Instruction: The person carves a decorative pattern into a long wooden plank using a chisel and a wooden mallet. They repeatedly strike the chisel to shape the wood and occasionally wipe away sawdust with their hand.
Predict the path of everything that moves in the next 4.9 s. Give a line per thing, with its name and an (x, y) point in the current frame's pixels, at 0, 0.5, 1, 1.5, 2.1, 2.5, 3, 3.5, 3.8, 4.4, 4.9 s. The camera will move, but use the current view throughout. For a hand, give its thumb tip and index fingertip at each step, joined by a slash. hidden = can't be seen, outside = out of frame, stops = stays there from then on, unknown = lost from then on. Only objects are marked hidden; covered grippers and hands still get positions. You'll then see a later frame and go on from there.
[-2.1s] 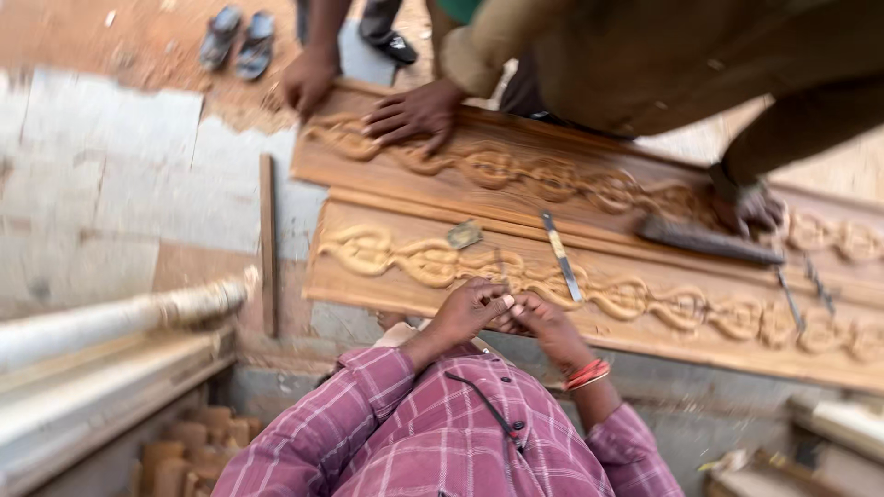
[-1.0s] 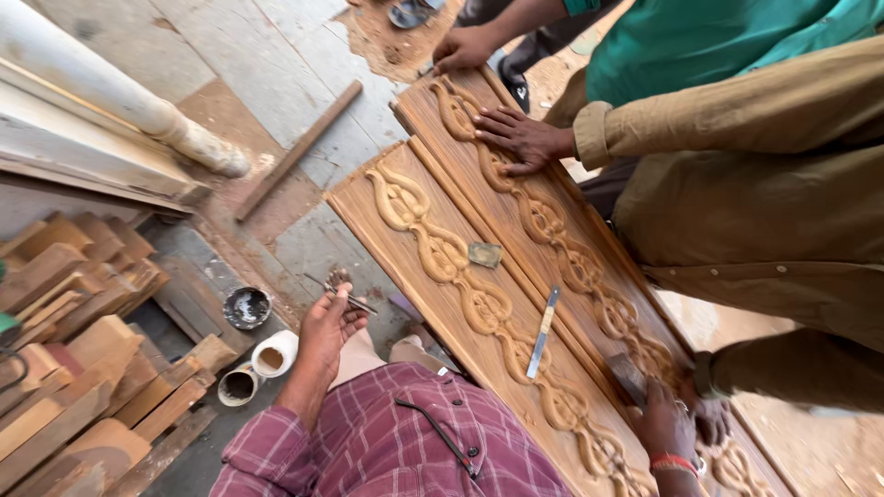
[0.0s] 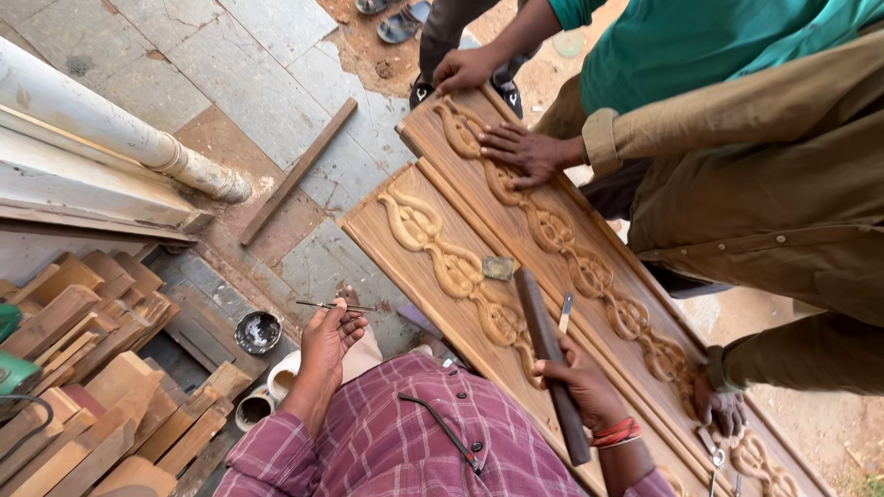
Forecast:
thin metal chisel: (336, 306) (324, 292) (337, 296) (354, 269) (380, 252) (372, 260) (370, 256) (376, 255) (380, 255) (388, 255) (390, 256)
dark wooden block mallet: (551, 366) (528, 360) (524, 344) (513, 325) (513, 312) (500, 298) (421, 185) (411, 151) (414, 153) (416, 147) (437, 163)
left hand: (340, 301)/(346, 302) (332, 289)/(339, 291) (345, 295)/(349, 292) (382, 264)/(376, 264) (403, 251)/(401, 247) (393, 255)/(391, 250) (389, 252)/(386, 252) (402, 257)/(391, 252) (402, 260)/(397, 256) (399, 255)/(398, 252) (405, 252)/(400, 251)
right hand: (537, 366)/(535, 334) (523, 361)/(525, 356) (512, 351)/(523, 332) (502, 352)/(518, 337) (494, 357)/(518, 355) (489, 343)/(516, 329) (453, 254)/(464, 197) (422, 208)/(379, 189) (416, 210)/(385, 189) (434, 210)/(411, 175) (443, 212)/(429, 183)

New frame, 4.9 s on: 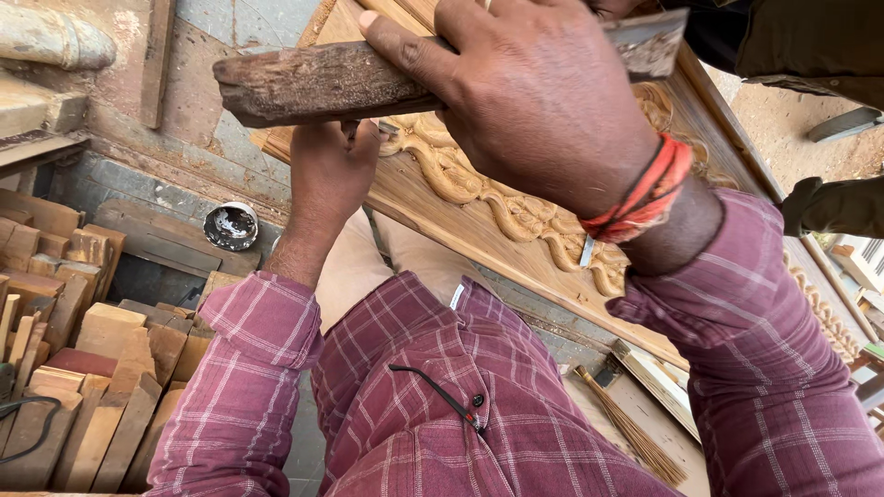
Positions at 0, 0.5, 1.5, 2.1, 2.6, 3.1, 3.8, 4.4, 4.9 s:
thin metal chisel: (351, 128) (354, 100) (406, 86) (436, 84) (449, 78) (447, 80) (458, 77) (467, 82) (488, 70)
dark wooden block mallet: (449, 69) (431, 35) (524, 73) (559, 88) (588, 82) (565, 104) (584, 110) (587, 126) (643, 106)
left hand: (370, 117)/(363, 115) (375, 114)/(349, 105) (411, 108)/(406, 78) (435, 111)/(437, 84) (442, 104)/(447, 73) (439, 105)/(448, 75) (439, 103)/(451, 68) (456, 94)/(456, 69) (464, 87)/(466, 67)
right hand: (432, 76)/(390, 17) (463, 76)/outside (522, 124)/(554, 28) (545, 139)/(596, 42) (560, 144)/(632, 47) (546, 164)/(609, 82) (551, 167)/(625, 90) (556, 174)/(626, 96) (592, 157)/(688, 102)

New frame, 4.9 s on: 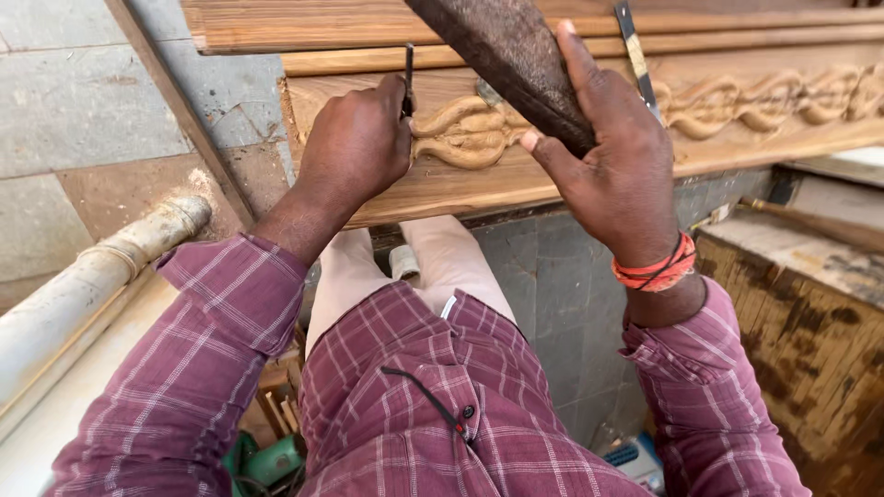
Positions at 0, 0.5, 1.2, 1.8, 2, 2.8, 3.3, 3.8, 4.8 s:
thin metal chisel: (409, 99) (413, 96) (418, 97) (433, 95) (433, 104) (449, 112) (455, 124) (457, 123) (466, 148)
dark wooden block mallet: (532, 69) (540, 83) (551, 101) (557, 124) (525, 126) (540, 146) (561, 161) (533, 166) (521, 200)
left hand: (398, 129)/(389, 111) (398, 124)/(394, 105) (411, 126)/(400, 103) (420, 126)/(413, 103) (422, 126)/(415, 101) (427, 120)/(432, 107) (430, 123)/(444, 109) (437, 123)/(446, 112) (451, 144)/(460, 136)
right hand: (519, 142)/(570, 39) (517, 140)/(554, 39) (520, 139)/(577, 51) (533, 168)/(593, 89) (527, 178)/(575, 100) (515, 200)/(580, 141) (516, 208)/(583, 170) (510, 217)/(570, 173) (489, 245)/(550, 214)

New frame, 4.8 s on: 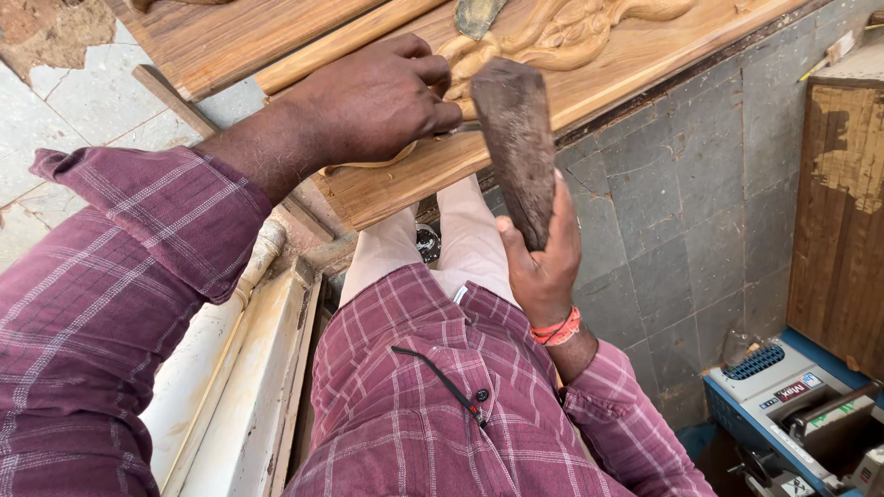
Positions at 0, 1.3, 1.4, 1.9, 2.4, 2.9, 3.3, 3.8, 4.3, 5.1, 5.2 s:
thin metal chisel: (453, 128) (464, 72) (455, 67) (425, 118) (266, 91) (301, 211) (336, 220) (327, 228) (330, 223) (329, 198) (335, 194)
dark wooden block mallet: (525, 168) (594, 194) (589, 191) (564, 185) (557, 194) (558, 178) (558, 107) (476, 107) (438, 115) (348, 191) (340, 198)
left hand: (435, 129)/(445, 117) (439, 64)/(464, 63) (409, 54)/(432, 54) (410, 114)/(414, 103) (279, 86)/(260, 72) (317, 205)/(307, 200) (347, 206)/(333, 205) (339, 214)/(331, 218) (339, 205)/(329, 214) (343, 190)/(329, 189) (345, 187)/(319, 189)
right hand: (501, 222)/(559, 176) (532, 230)/(587, 206) (537, 227)/(589, 202) (525, 223)/(572, 184) (525, 227)/(564, 178) (535, 210)/(558, 170) (555, 149)/(570, 98) (490, 151)/(471, 87) (460, 160)/(434, 86) (404, 210)/(330, 167) (396, 205)/(320, 170)

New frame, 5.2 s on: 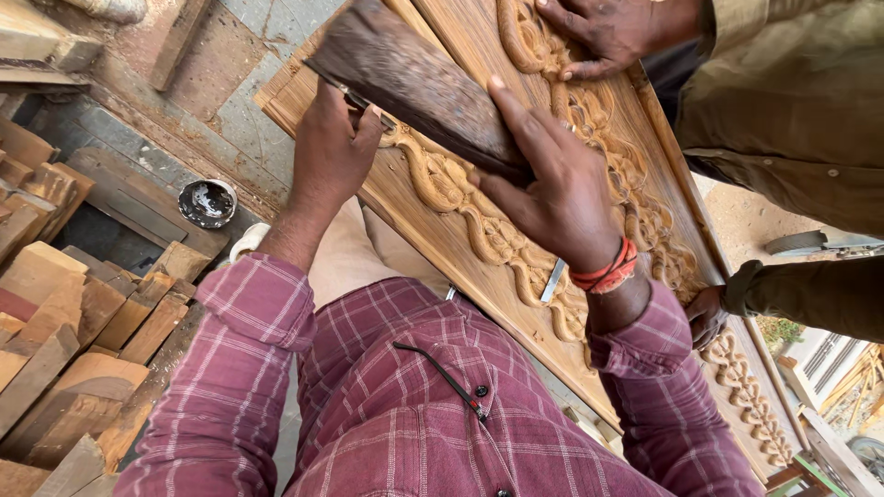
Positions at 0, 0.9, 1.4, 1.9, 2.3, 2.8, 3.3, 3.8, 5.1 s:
thin metal chisel: (354, 99) (373, 90) (393, 94) (403, 89) (412, 87) (424, 92) (375, 36) (266, 87) (375, 70)
dark wooden block mallet: (453, 113) (456, 71) (471, 79) (497, 81) (516, 87) (520, 111) (536, 178) (526, 198) (523, 201)
left hand: (370, 108)/(348, 77) (390, 117)/(380, 90) (391, 117)/(390, 87) (396, 113)/(401, 88) (399, 118)/(410, 92) (397, 116)/(420, 103) (363, 46)/(374, 29) (292, 89)/(273, 77) (386, 92)/(378, 71)
right hand: (467, 177)/(497, 80) (460, 129)/(468, 22) (479, 135)/(497, 29) (486, 141)/(519, 44) (496, 149)/(537, 58) (502, 161)/(549, 84) (516, 205)/(550, 159) (511, 213)/(529, 176) (504, 224)/(528, 189)

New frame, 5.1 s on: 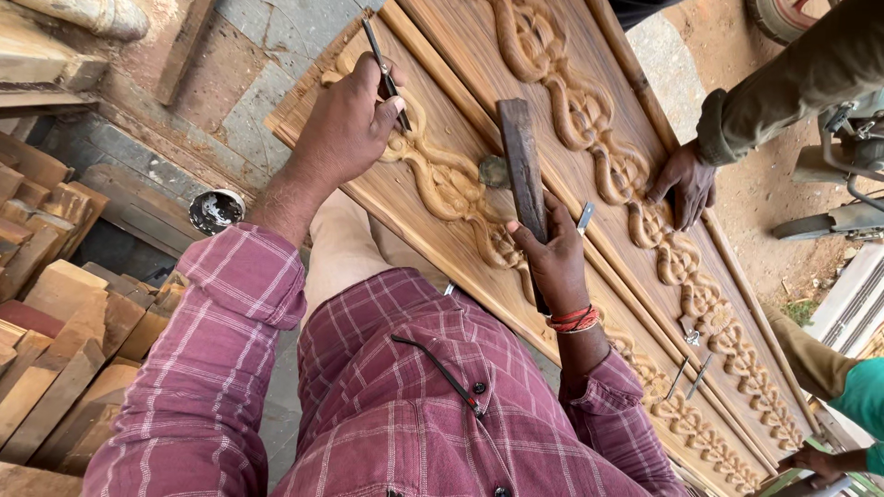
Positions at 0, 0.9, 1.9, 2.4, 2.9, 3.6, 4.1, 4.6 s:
thin metal chisel: (385, 75) (379, 70) (397, 86) (387, 84) (370, 81) (362, 113) (362, 121) hidden
dark wooden block mallet: (529, 203) (510, 119) (478, 67) (460, 58) (450, 43) (436, 70) (421, 74) (404, 84)
left hand: (396, 96)/(388, 76) (399, 92)/(386, 72) (400, 106)/(391, 82) (397, 104)/(381, 85) (386, 99)/(372, 77) (376, 110)/(361, 108) (376, 115)/(361, 121) (380, 121)/(365, 125)
right hand: (511, 225)/(534, 191) (493, 185)/(538, 117) (473, 122)/(502, 25) (465, 112)/(478, 15) (448, 102)/(449, 12) (422, 84)/(387, 14) (391, 75)/(358, 31) (388, 90)/(334, 61)

